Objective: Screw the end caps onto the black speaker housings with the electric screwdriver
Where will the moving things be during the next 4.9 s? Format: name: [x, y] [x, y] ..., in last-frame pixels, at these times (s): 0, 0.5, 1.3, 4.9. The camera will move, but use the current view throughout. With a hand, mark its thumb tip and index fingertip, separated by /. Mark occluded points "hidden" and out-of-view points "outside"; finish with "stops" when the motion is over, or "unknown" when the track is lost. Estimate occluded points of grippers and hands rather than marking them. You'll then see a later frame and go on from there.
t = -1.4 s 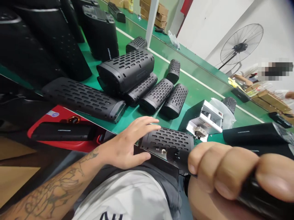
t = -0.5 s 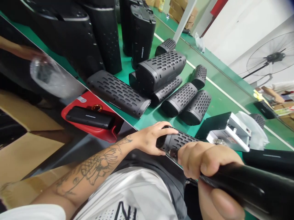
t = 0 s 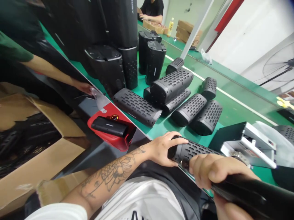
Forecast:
black electric screwdriver: [234, 186] outside outside outside
black perforated speaker housing: [191, 154] [196, 175] [195, 157] [207, 153]
left hand: [177, 167]/[187, 143] [163, 191]/[197, 203] [189, 167]/[203, 151] [211, 160]/[216, 150]

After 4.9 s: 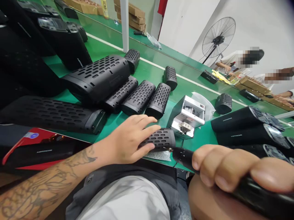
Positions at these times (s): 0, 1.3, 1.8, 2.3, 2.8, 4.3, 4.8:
black electric screwdriver: [232, 180] [210, 157] [219, 121] [214, 156] [178, 160] [219, 124] [183, 179]
left hand: [152, 144]/[158, 132] [134, 151]/[145, 132] [135, 149]/[145, 132] [132, 153]/[131, 128] [134, 155]/[131, 129] [134, 153]/[132, 130] [135, 156]/[133, 130]
right hand: outside/[250, 185] [199, 177]/[194, 160] [213, 114]/[212, 117] [240, 153]/[223, 144] [173, 176]/[170, 158] [211, 115]/[210, 122] unknown

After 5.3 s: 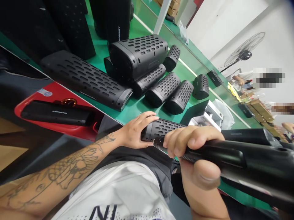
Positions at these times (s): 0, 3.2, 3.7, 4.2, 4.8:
black electric screwdriver: [221, 157] [254, 132] [256, 134] [274, 175] [253, 170]
right hand: [203, 173]/[194, 149] [252, 123]/[239, 126] [258, 128]/[245, 128] outside/[256, 166] [249, 184]/[237, 170]

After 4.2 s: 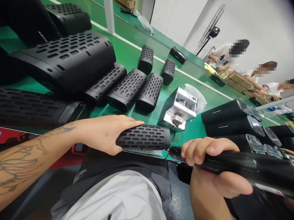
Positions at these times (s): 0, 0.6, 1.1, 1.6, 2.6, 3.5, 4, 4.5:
black electric screwdriver: [225, 163] [206, 163] [208, 156] [211, 116] [166, 168] [170, 168] [213, 130] [228, 158]
left hand: [117, 147]/[142, 122] [118, 147]/[144, 124] [118, 147]/[142, 125] [118, 148]/[125, 118] [124, 152]/[123, 117] [122, 151]/[122, 118] [121, 153]/[119, 119] [124, 142]/[130, 131]
right hand: [261, 204]/[210, 156] [198, 184]/[195, 165] [221, 178]/[205, 154] [202, 108]/[201, 111] outside/[164, 168] [175, 208]/[173, 173] [205, 123]/[204, 121] [244, 160]/[233, 160]

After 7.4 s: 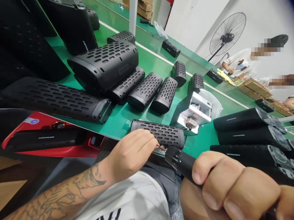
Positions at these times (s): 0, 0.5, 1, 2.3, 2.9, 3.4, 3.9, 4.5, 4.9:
black electric screwdriver: [221, 182] [181, 170] [133, 157] [246, 120] [257, 129] [237, 125] [229, 156] [212, 147] [242, 134]
black perforated speaker housing: [158, 134] [153, 137] [149, 138] [158, 156] [148, 130] [149, 129] [151, 130] stops
left hand: [154, 145]/[159, 147] [137, 148]/[142, 118] [138, 149]/[144, 121] [142, 176]/[176, 178] [158, 142]/[168, 123] [159, 144]/[168, 123] [161, 146]/[169, 123] [162, 146]/[170, 124] [164, 145]/[169, 122]

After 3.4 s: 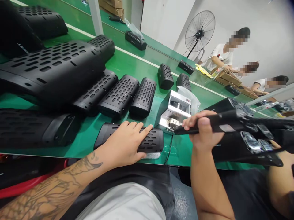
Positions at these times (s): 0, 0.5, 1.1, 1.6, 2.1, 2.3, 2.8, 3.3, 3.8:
black electric screwdriver: [209, 124] [198, 167] [182, 159] [211, 136] [205, 122] [209, 141] [153, 169] [143, 167] [193, 138]
black perforated speaker housing: [130, 138] [133, 139] [135, 139] [134, 139] [134, 141] [135, 141] [138, 141] stops
left hand: [143, 152]/[150, 127] [146, 155]/[151, 128] [146, 154]/[152, 128] [148, 153]/[151, 126] [127, 155]/[135, 128] [124, 153]/[132, 128] [126, 154]/[132, 128] [127, 154]/[133, 128] [129, 155]/[133, 130]
right hand: [206, 119]/[202, 120] [207, 186]/[195, 163] [177, 172]/[180, 159] [214, 134]/[204, 127] [199, 113]/[196, 120] [230, 140]/[210, 132] [149, 205]/[149, 159] [117, 199]/[135, 171] [214, 139]/[194, 128]

